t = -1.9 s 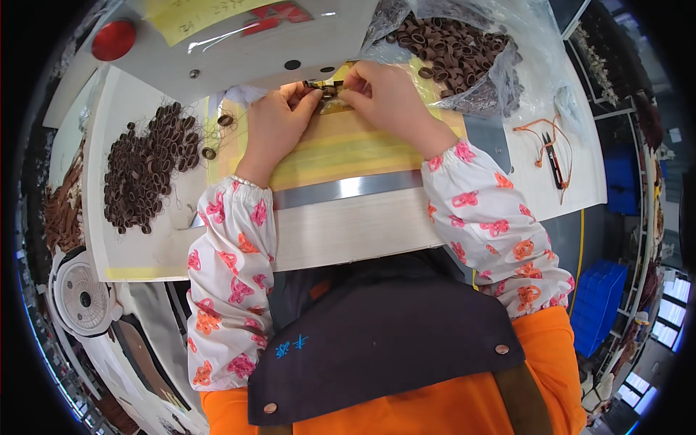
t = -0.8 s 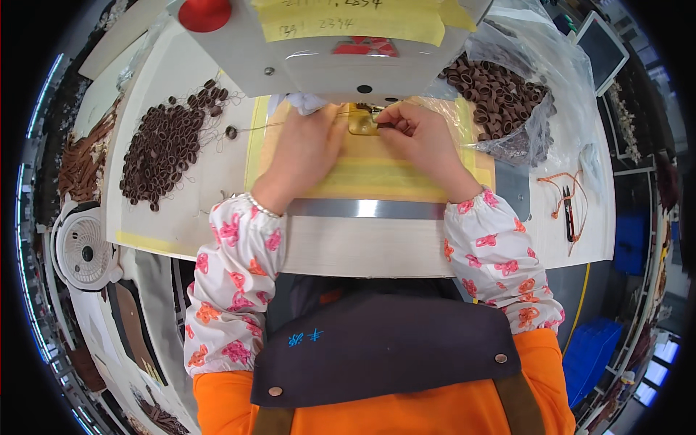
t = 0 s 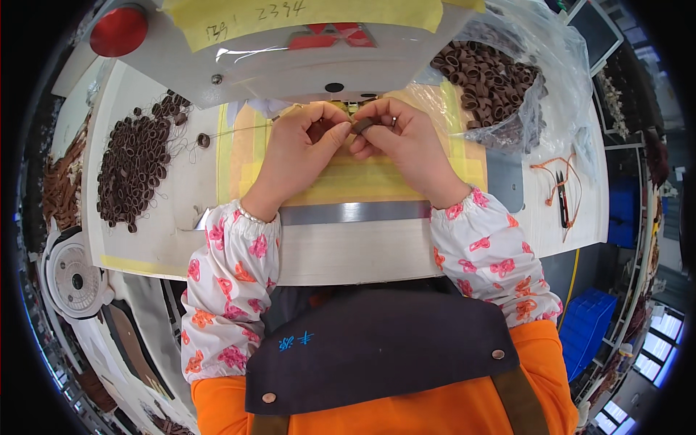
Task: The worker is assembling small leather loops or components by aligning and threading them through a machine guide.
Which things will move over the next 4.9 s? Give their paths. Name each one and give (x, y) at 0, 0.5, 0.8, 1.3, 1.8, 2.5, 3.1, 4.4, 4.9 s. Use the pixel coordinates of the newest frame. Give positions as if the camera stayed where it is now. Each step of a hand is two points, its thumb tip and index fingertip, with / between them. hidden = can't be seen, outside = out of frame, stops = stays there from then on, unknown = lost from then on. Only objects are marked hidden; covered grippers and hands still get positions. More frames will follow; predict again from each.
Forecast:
small brown leather loop: (362, 125) (353, 139) (346, 136) (350, 126) (354, 108) (354, 105) (345, 106) hidden hidden
small brown leather loop: hidden hidden hidden hidden hidden hidden hidden (365, 131) (351, 111)
left hand: (347, 126)/(342, 126) (349, 150)/(349, 129) (349, 143)/(347, 131) (345, 130)/(337, 123) (347, 112)/(336, 108) (345, 107)/(334, 104) (339, 106)/(326, 109) (339, 130)/(342, 120) (344, 115)/(332, 114)
right hand: (366, 128)/(358, 117) (357, 140)/(358, 121) (356, 144)/(357, 126) (358, 135)/(361, 124) (368, 110)/(373, 109) (367, 107)/(375, 106) (361, 108)/(372, 106) (367, 136)/(368, 131) (364, 112)/(370, 111)

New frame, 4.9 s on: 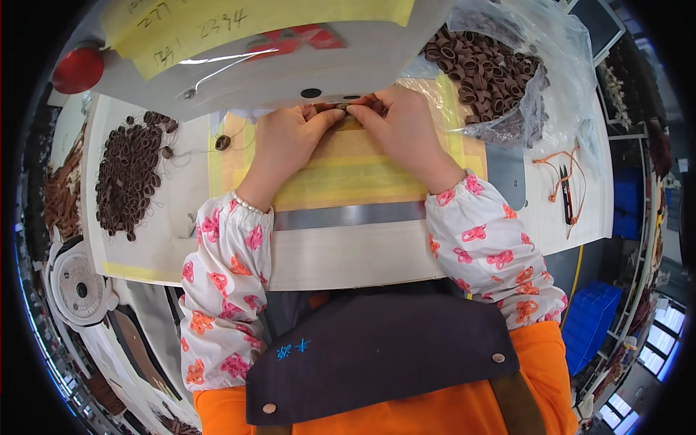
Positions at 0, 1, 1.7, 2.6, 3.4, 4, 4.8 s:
small brown leather loop: (343, 109) (347, 108) (344, 106) hidden (258, 131) (258, 131) hidden
small brown leather loop: hidden hidden hidden (396, 88) (330, 127) (345, 109) (345, 105)
left hand: (335, 113)/(324, 112) (335, 108)/(324, 116) (334, 103)/(321, 111) (315, 124)/(308, 105) (344, 134)/(338, 130) (338, 115)/(330, 110) (336, 106)/(323, 105)
right hand: (355, 109)/(363, 108) (361, 107)/(371, 102) (356, 102)/(362, 96) (403, 91)/(396, 81) (348, 140)/(341, 122) (354, 114)/(358, 105) (357, 102)/(363, 102)

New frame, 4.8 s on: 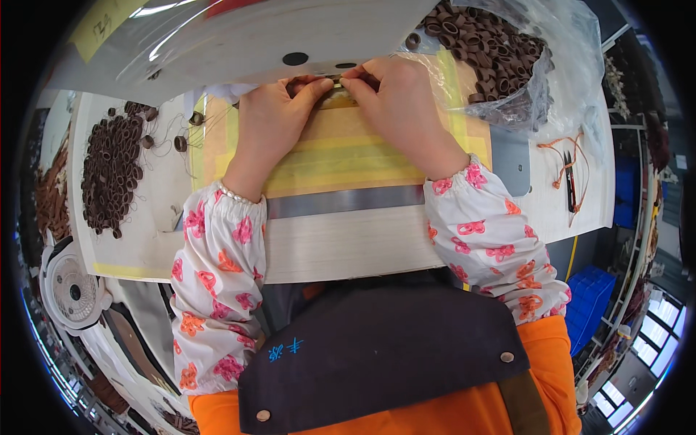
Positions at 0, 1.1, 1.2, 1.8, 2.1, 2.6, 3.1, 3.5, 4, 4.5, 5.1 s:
small brown leather loop: hidden hidden hidden (356, 130) (355, 135) (334, 90) (338, 84) (339, 84) (332, 83) (338, 81) (242, 130)
left hand: (327, 83)/(314, 83) (324, 81)/(308, 81) (322, 81)/(307, 79) (321, 120)/(328, 110) (323, 115)/(327, 106) (329, 97)/(323, 93) (328, 89)/(314, 90) (331, 86)/(316, 83) (321, 85)/(311, 93) (329, 82)/(315, 85) (229, 129)/(220, 150)
right hand: (351, 78)/(358, 79) (348, 81)/(363, 78) (348, 82)/(363, 79) (340, 138)/(345, 125) (350, 145)/(356, 130) (345, 94)/(357, 89) (355, 83)/(362, 83) (356, 85)/(363, 81) (352, 79)/(361, 80) (349, 83)/(362, 82) (402, 41)/(422, 34)

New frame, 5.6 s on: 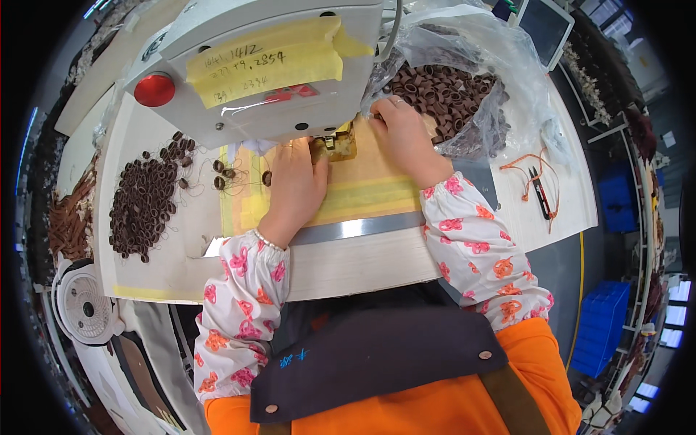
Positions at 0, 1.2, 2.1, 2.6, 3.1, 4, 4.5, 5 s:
small brown leather loop: (375, 113) hidden (331, 142) (332, 141) (332, 143) (276, 185) hidden hidden
small brown leather loop: hidden hidden hidden hidden hidden (343, 160) (327, 158) (333, 145)
left hand: (322, 158)/(315, 138) (332, 169)/(328, 164) (325, 146)/(315, 146) (325, 143)/(316, 146) (324, 145)/(313, 150) (324, 187)/(332, 179) (323, 164)/(321, 162) (327, 149)/(317, 155)
right hand: (373, 119)/(376, 111) (340, 176)/(332, 160) (341, 141)/(343, 136) (345, 139)/(352, 138) (344, 141)/(351, 139) (335, 164)/(339, 161) (337, 163)/(342, 161) (344, 144)/(348, 140)

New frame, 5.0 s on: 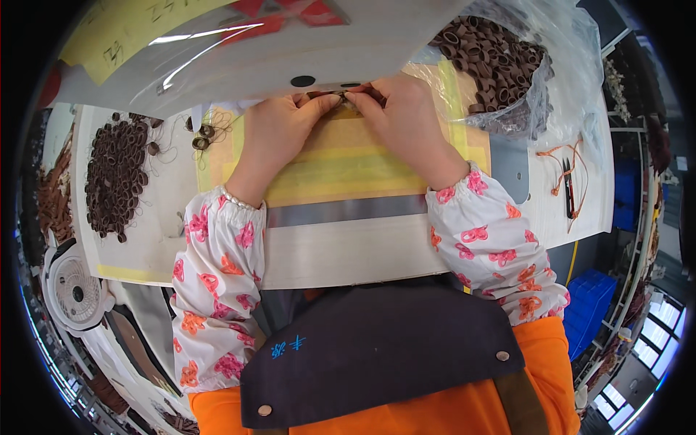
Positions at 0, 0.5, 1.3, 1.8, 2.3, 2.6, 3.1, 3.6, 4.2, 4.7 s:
small brown leather loop: (343, 97) (339, 95) (333, 96) (342, 97) (252, 126) stops
small brown leather loop: hidden hidden hidden hidden hidden (473, 56) (356, 112) (314, 126) (329, 108) (340, 95)
left hand: (334, 99)/(319, 105) (329, 96)/(317, 106) (326, 93)/(312, 106) (326, 92)/(307, 109) (226, 123)/(226, 114) (324, 102)/(312, 83) (337, 115)/(328, 111) (338, 131)/(330, 122) (336, 127)/(334, 120) (334, 105)/(323, 100)
right hand: (357, 95)/(362, 91) (355, 94)/(361, 91) (347, 94)/(361, 89) (344, 94)/(356, 87) (472, 65)/(483, 60) (467, 56)/(477, 46) (355, 122)/(353, 105) (339, 141)/(331, 122) (349, 134)/(348, 117) (354, 98)/(360, 90)

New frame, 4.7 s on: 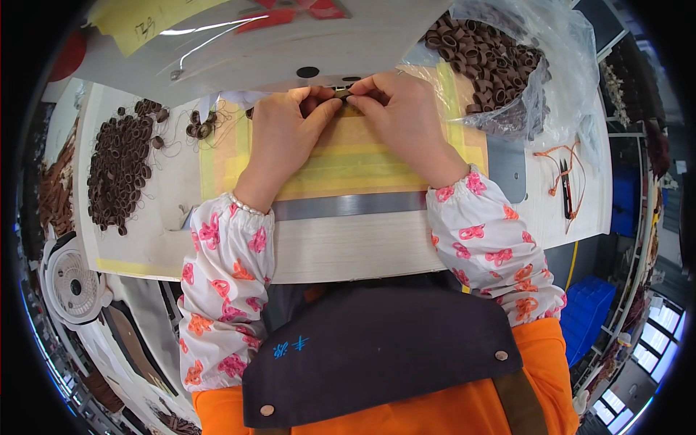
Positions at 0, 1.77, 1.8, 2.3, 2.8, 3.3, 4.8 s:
small brown leather loop: hidden hidden hidden (355, 109) (334, 109) (344, 96) (342, 90)
left hand: (336, 103)/(326, 99) (334, 90)/(318, 91) (334, 89)/(318, 90) (335, 140)/(341, 131) (334, 120)/(337, 109) (336, 96)/(324, 101) (332, 92)/(314, 101)
right hand: (356, 98)/(362, 90) (354, 87)/(367, 85) (354, 86)/(368, 85) (343, 115)/(346, 111) (343, 107)/(353, 102) (358, 96)/(364, 94) (355, 91)/(364, 88)

